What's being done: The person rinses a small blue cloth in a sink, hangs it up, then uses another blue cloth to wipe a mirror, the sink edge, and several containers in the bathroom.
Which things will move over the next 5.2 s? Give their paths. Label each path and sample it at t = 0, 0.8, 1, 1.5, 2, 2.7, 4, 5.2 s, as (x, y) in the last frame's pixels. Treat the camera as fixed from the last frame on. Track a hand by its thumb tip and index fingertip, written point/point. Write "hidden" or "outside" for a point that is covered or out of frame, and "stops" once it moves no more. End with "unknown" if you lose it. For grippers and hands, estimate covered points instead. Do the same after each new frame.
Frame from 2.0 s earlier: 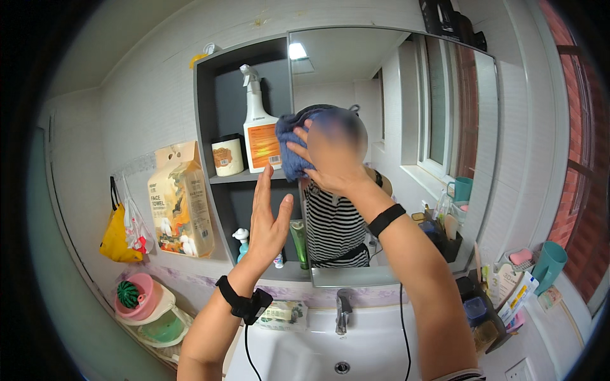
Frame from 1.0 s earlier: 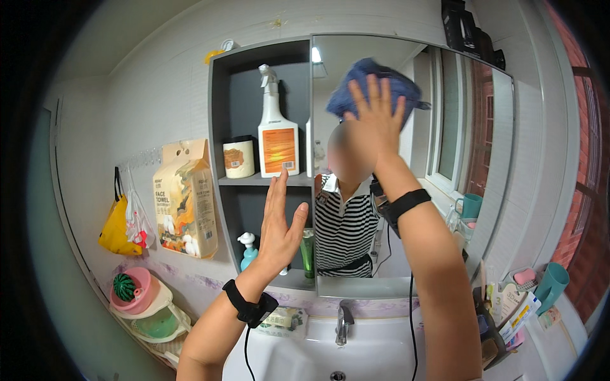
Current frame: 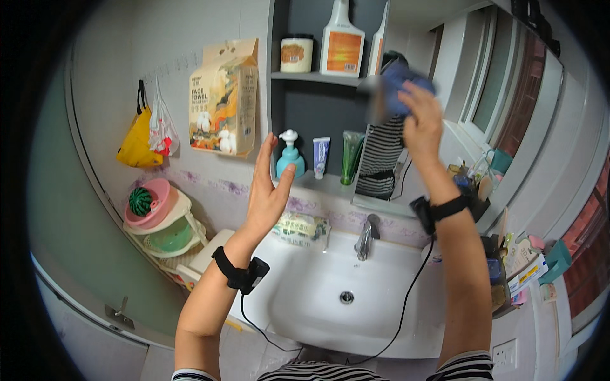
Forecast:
blue cloth: (400, 90) (365, 203) (395, 212) (391, 206) (341, 232) (366, 264) (366, 259) (335, 288)
left hand: (291, 167)/(271, 134) (334, 211)/(320, 181) unknown
right hand: (415, 116)/(402, 95) (363, 221)/(358, 216) (393, 228)/(388, 223) (388, 221)/(388, 210) (343, 247)/(336, 241) (371, 272)/(369, 262) (375, 244)/(359, 243) (339, 277)/(338, 280)

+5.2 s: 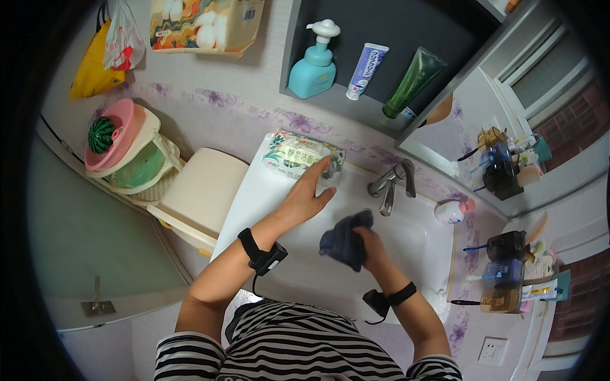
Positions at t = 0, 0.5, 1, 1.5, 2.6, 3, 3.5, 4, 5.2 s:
blue cloth: (345, 240) (392, 179) (355, 202) (420, 196) (412, 210) (426, 247) (424, 247) (417, 218) (423, 255)
white bottle with pink pump: (451, 211) (451, 211) (451, 211) (451, 211) (451, 211) (452, 211) (447, 209) (406, 237) (409, 236)
left hand: (333, 191)/(328, 156) (319, 181)/(312, 145) (312, 190)/(305, 155) (368, 216)/(371, 185) (418, 233)/(419, 212) (443, 221)/(445, 196) (442, 223)/(442, 199) (403, 251)/(404, 221) (406, 252)/(406, 222)
right hand: (353, 228)/(348, 228) (384, 176)/(388, 165) (354, 216)/(353, 203) (411, 205)/(420, 192) (401, 217)/(399, 208) (415, 253)/(417, 244) (411, 255)/(414, 245) (405, 226)/(405, 213) (410, 258)/(419, 252)

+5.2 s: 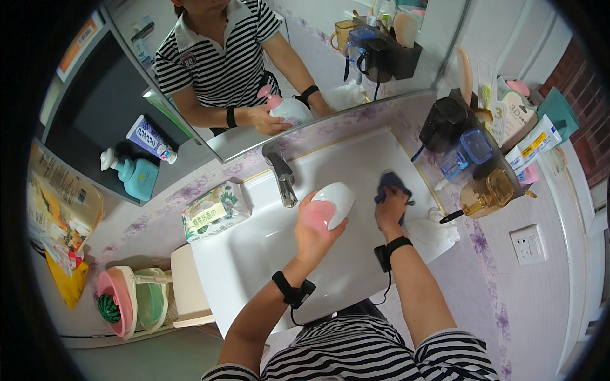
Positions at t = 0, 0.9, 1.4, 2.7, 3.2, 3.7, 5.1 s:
blue cloth: (392, 190) (345, 132) (341, 127) (311, 164) (390, 144) (389, 175) (372, 212)
white bottle with pink pump: (329, 207) (318, 206) (306, 214) (323, 185) (335, 157) (348, 143) (387, 135)
left hand: (343, 220)/(317, 195) (335, 221)/(309, 194) (324, 231)/(291, 202) (340, 198)/(311, 180) (344, 169)/(325, 154) (353, 159)/(336, 135) (320, 246)/(321, 233)
right hand: (382, 202)/(386, 189) (337, 133)/(351, 113) (337, 129)/(342, 108) (316, 191)/(306, 181) (377, 151)/(373, 139) (383, 187)/(379, 176) (370, 209)/(366, 203)

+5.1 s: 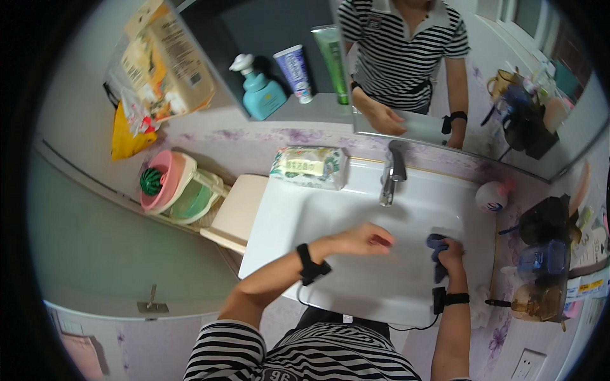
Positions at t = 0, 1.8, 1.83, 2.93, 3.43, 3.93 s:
blue cloth: (437, 253) (373, 143) (374, 142) (380, 159) (300, 159) (284, 191)
floral pack of wipes: (308, 167) (255, 233) (257, 233) stops
left hand: (383, 253)/(391, 244) (234, 231)/(233, 224) (234, 229)/(233, 222) (256, 194)/(259, 187) (226, 195)/(228, 190) (231, 187)/(235, 182)
right hand: (438, 250)/(438, 243) (372, 135)/(391, 130) (367, 136)/(385, 127) (370, 167)/(370, 159) (296, 172)/(289, 162) (294, 201)/(279, 199)

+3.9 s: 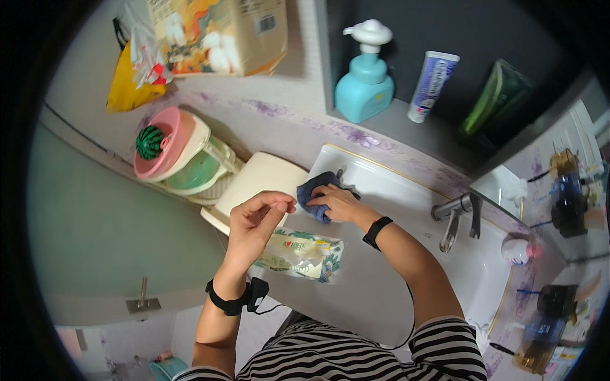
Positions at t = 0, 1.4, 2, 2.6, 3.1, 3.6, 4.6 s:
blue cloth: (319, 193) (465, 203) (445, 228) (438, 244) (453, 198) (440, 210) (335, 165)
left hand: (285, 207)/(292, 201) (361, 227)/(371, 213) (376, 230)/(386, 216) (365, 226)/(376, 210) (359, 208)/(369, 192) (332, 206)/(340, 189) (289, 274)/(293, 248)
right hand: (329, 207)/(311, 201) (451, 218)/(453, 200) (433, 242)/(431, 234) (423, 255)/(423, 247) (421, 209)/(426, 201) (417, 214)/(421, 208) (330, 185)/(322, 165)

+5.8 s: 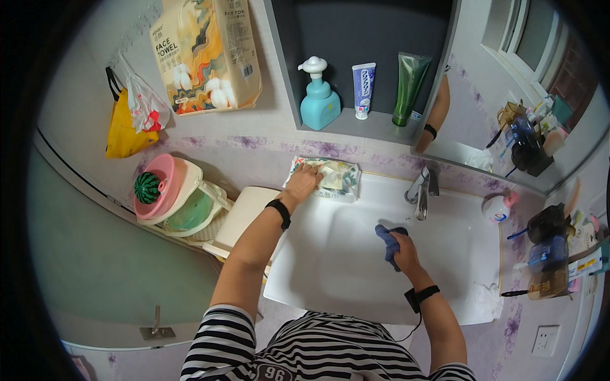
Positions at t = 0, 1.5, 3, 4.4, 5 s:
blue cloth: (390, 243) (364, 156) (355, 207) (412, 189) (407, 205)
floral pack of wipes: (324, 178) (337, 179) (337, 179) (337, 179) hidden
teal pump bottle: (319, 102) (320, 147) (301, 225) (309, 236) (309, 236)
purple and white toothpaste tube: (363, 90) (363, 90) (363, 90) (372, 88) (374, 83)
green tube: (409, 89) (409, 89) (409, 89) (409, 89) (392, 75)
left hand: (317, 188)/(320, 178) (326, 141)/(308, 119) (315, 235)/(301, 216) (392, 89)/(380, 88) (399, 85)/(386, 86)
right hand: (399, 248)/(392, 232) (369, 165)/(366, 142) (360, 197)/(354, 192) (415, 193)/(416, 179) (412, 212)/(414, 192)

